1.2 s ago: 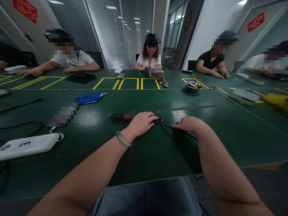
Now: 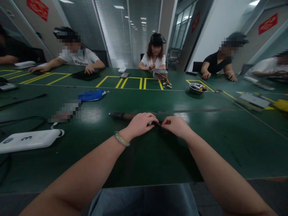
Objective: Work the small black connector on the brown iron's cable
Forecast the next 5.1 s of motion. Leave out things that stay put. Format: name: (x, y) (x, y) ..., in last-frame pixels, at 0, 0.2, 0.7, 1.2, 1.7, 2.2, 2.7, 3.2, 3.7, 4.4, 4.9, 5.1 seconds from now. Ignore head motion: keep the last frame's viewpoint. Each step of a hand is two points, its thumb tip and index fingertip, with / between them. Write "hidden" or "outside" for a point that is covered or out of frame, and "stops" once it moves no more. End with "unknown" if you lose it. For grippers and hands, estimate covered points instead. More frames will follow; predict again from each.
small black cable connector: (161, 124) (160, 123) (160, 124) (158, 123) (159, 121) (177, 116) (168, 126) (163, 121) stops
right hand: (163, 126)/(163, 127) (162, 124)/(162, 126) (160, 123)/(161, 125) (158, 123)/(161, 125) (159, 120)/(162, 122) (177, 117)/(179, 119) (169, 127)/(169, 127) (164, 120)/(164, 122) (164, 125)/(165, 125) stops

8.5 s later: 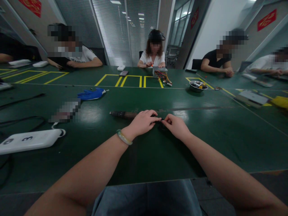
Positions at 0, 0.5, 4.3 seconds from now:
brown corded iron: (135, 116) (135, 116) (239, 117)
right hand: (163, 121)/(166, 123) (162, 121)/(162, 120) (247, 122)/(257, 121)

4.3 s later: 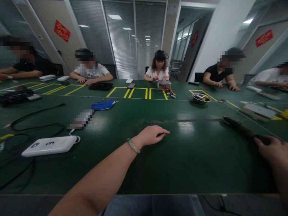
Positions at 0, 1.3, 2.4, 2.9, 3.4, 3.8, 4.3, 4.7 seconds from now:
brown corded iron: (245, 130) (140, 126) stops
left hand: (164, 136)/(170, 133) (156, 122)/(159, 116) (161, 134)/(164, 128) (162, 133)/(166, 130) (161, 133)/(165, 130) stops
right hand: (255, 136)/(266, 135) (151, 131)/(150, 123) (168, 133)/(170, 135) (168, 133)/(169, 136) (167, 133)/(170, 135) (166, 136)/(168, 138) (166, 129)/(168, 135) (167, 130)/(169, 134)

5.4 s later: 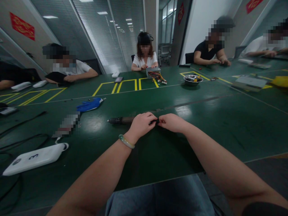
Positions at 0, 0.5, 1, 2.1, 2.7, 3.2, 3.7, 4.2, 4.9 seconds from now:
right hand: (159, 124)/(162, 125) (160, 121)/(164, 123) (160, 121)/(163, 123) (159, 121)/(163, 123) (159, 120)/(162, 122) (160, 121)/(163, 122) (161, 121)/(164, 121) (159, 121)/(161, 122) (159, 116)/(162, 120)

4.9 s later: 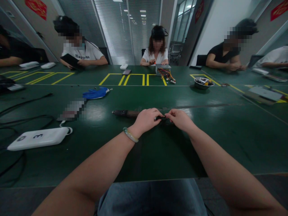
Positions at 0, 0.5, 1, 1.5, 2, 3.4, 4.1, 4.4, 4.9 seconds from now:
right hand: (166, 114)/(169, 119) (165, 119)/(166, 122) (166, 121)/(169, 123) (167, 121)/(168, 122) (166, 119)/(167, 121) (164, 116)/(166, 119) stops

